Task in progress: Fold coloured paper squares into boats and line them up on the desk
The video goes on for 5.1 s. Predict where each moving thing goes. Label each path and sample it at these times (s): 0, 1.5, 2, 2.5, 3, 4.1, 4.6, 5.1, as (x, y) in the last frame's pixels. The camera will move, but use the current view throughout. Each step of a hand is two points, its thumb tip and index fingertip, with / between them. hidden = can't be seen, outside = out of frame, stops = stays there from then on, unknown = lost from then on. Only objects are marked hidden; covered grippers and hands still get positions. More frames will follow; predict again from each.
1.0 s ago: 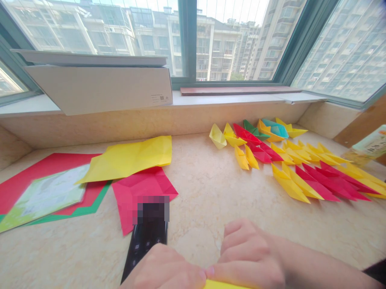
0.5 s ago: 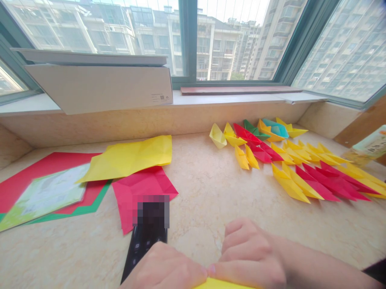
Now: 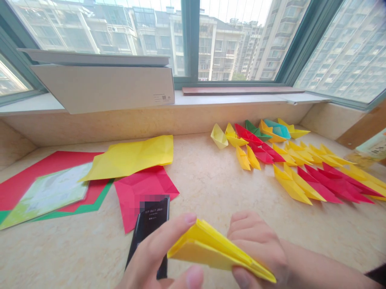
yellow folded paper boat: (214, 250) (215, 240) (211, 236) (207, 250) (213, 265) (239, 282) (232, 267) (208, 258)
right hand: (237, 273)/(234, 275) (213, 247)/(210, 214) (223, 226)/(211, 215) (235, 245)/(208, 219) (227, 263)/(206, 264) unknown

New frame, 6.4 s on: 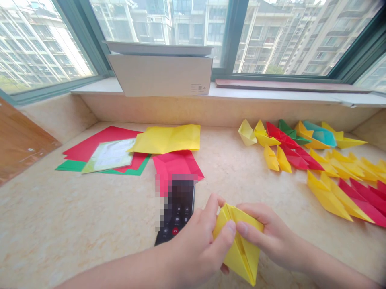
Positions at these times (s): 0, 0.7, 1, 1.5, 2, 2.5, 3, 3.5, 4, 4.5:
yellow folded paper boat: (239, 241) (240, 239) (239, 241) (238, 239) (239, 238) (239, 235) (239, 212) (238, 208) (242, 207) (243, 208)
left hand: (239, 222)/(231, 220) (240, 220)/(233, 219) (238, 219)/(231, 223) (232, 211)/(231, 217) (228, 209)/(227, 211) (227, 206)/(225, 209) (231, 227)/(238, 204) (233, 238)/(241, 217) (232, 240)/(229, 202) (224, 218)/(227, 196)
right hand: (235, 227)/(234, 240) (236, 222)/(232, 232) (235, 224)/(233, 232) (239, 220)/(228, 222) (241, 217)/(230, 218) (244, 212)/(233, 204) (246, 231)/(247, 206) (247, 229)/(258, 210) (259, 225)/(269, 197) (264, 216)/(262, 185)

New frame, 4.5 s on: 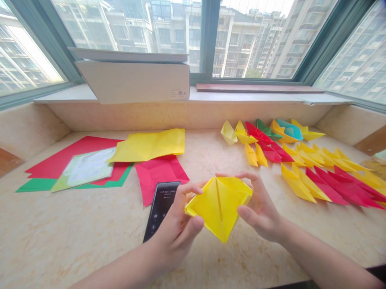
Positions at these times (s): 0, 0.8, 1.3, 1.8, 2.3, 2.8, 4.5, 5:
yellow folded paper boat: (220, 207) (220, 208) (220, 208) (221, 207) (223, 204) (218, 208) (229, 234) (231, 231)
left hand: (201, 219)/(205, 198) (195, 209)/(201, 192) (194, 210)/(201, 193) (191, 207)/(199, 193) (223, 244)/(205, 185) (225, 256)/(200, 187) (220, 262)/(238, 225) (223, 248)/(234, 215)
right hand: (239, 211)/(238, 182) (242, 204)/(236, 185) (243, 203)/(236, 184) (245, 195)/(237, 182) (244, 191)/(236, 180) (239, 194)/(233, 187) (222, 236)/(214, 209) (215, 226)/(213, 211)

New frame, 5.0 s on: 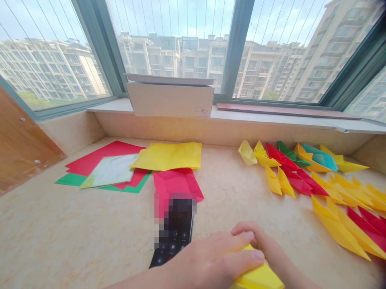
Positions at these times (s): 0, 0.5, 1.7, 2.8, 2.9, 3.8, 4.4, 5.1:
yellow folded paper boat: (256, 273) (250, 261) (242, 240) (227, 233) (226, 233) (226, 228) (216, 227) (222, 230)
left hand: outside/(262, 252) outside/(240, 218) (238, 234)/(237, 215) (227, 216)/(229, 216) (228, 218)/(230, 216) (231, 221)/(234, 221) (229, 223)/(233, 223) (228, 221)/(233, 223)
right hand: (235, 260)/(232, 241) (242, 248)/(236, 231) (237, 217)/(237, 214) (243, 227)/(227, 215) (240, 229)/(226, 217) (236, 236)/(226, 212) (236, 242)/(223, 216) (240, 248)/(224, 220)

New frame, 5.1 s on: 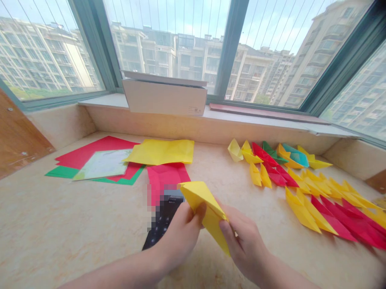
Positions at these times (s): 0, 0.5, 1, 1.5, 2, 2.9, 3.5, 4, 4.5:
yellow folded paper boat: (207, 210) (219, 213) (213, 214) (211, 217) (217, 203) outside (239, 269) (233, 258) (234, 257)
left hand: (212, 202)/(217, 206) (214, 201)/(219, 203) (211, 201)/(218, 207) (209, 200)/(214, 212) (211, 197)/(218, 192) outside outside (238, 278)/(223, 287) (234, 269)/(226, 273)
right hand: (221, 224)/(209, 202) (234, 203)/(227, 191) (221, 210)/(212, 199) (217, 216)/(207, 204) (226, 205)/(218, 195) (266, 269)/(243, 251) outside (255, 275)/(260, 276) (249, 265)/(263, 274)

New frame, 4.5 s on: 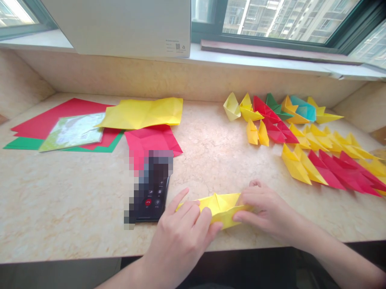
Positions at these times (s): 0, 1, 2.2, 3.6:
yellow folded paper boat: (218, 210) (222, 210) (231, 225) (235, 224)
left hand: (217, 221)/(209, 225) (220, 229)/(213, 205) (253, 260)/(223, 219) (237, 256)/(223, 225)
right hand: (232, 215)/(245, 219) (232, 215)/(242, 218) (237, 250)/(223, 220) (248, 220)/(231, 211)

